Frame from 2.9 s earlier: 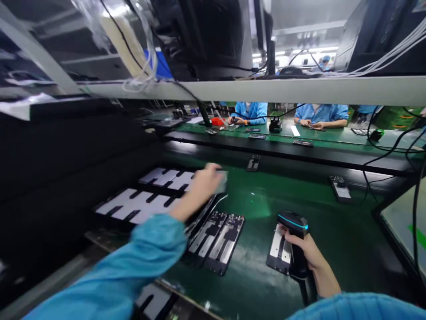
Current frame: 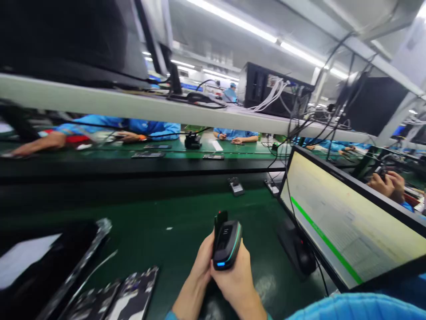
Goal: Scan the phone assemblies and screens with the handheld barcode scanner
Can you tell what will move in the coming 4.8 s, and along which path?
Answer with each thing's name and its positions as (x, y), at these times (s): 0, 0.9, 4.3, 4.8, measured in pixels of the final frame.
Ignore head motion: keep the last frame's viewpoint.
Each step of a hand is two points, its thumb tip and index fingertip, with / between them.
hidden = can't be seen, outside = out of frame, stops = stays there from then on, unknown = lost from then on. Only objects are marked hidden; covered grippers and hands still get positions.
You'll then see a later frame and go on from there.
black handheld barcode scanner: (227, 246) (221, 279) hidden (220, 248)
phone assembly 2: (219, 224) (200, 246) hidden (215, 262)
left hand: (225, 229)/(229, 236) (212, 239)/(208, 239) (69, 257)/(74, 249) unknown
right hand: (209, 273)/(223, 245) (212, 289)/(218, 291) unknown

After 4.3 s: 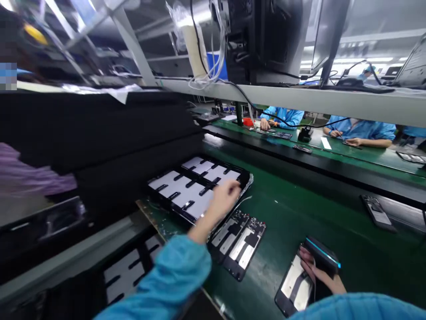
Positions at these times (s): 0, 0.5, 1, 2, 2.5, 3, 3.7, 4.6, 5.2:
black handheld barcode scanner: hidden (318, 263) hidden hidden (368, 311) (347, 311) (342, 314) (308, 271) (306, 274)
phone assembly 2: hidden (321, 286) hidden hidden (345, 205) (363, 209) stops
phone assembly 3: (245, 247) (245, 247) (245, 247) (245, 247) (255, 246) (264, 245) (277, 260) (279, 260) (281, 264)
flat white battery 2: hidden hidden (300, 235) (324, 213) (334, 204) hidden hidden hidden hidden

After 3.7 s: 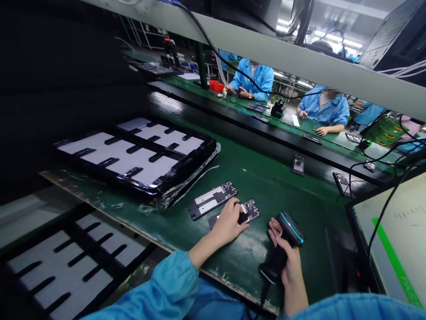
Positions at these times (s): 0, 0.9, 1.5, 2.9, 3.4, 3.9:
black handheld barcode scanner: (286, 238) (265, 218) (264, 220) hidden (277, 249) (270, 250)
phone assembly 3: (241, 214) (241, 213) (243, 216) (261, 211) (268, 214) (269, 209)
left hand: (246, 225)/(243, 213) (244, 218)/(242, 212) (245, 217)/(245, 217) (266, 191)/(278, 207) (276, 203)/(275, 204) (268, 196)/(268, 206)
right hand: (276, 234)/(277, 221) (258, 220)/(257, 210) (257, 222)/(256, 211) unknown

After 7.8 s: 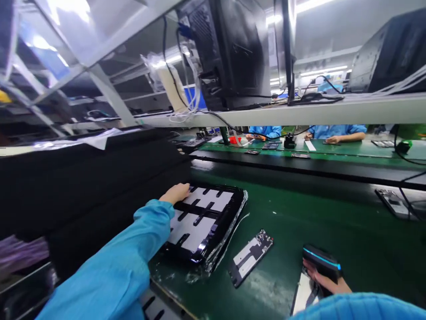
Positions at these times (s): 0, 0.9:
left hand: (191, 191)/(188, 192) (279, 232)/(278, 221)

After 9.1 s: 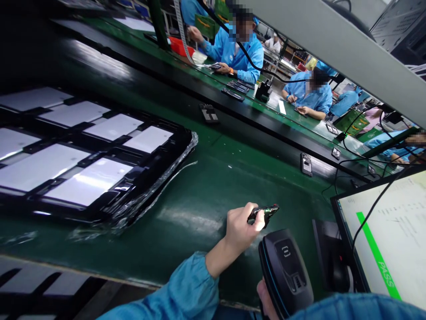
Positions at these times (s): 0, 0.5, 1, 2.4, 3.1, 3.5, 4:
black handheld barcode scanner: hidden hidden (293, 273) (295, 249) (292, 244) (290, 244) (289, 240)
phone assembly 4: (264, 214) (265, 219) (256, 230) (239, 228) (240, 226) (239, 225) (239, 230)
left hand: (260, 209)/(259, 215) (259, 210)/(258, 216) (262, 208)/(259, 212) (262, 216)/(256, 219) (260, 243)/(264, 217) (261, 240)/(264, 216) (261, 238)/(263, 218)

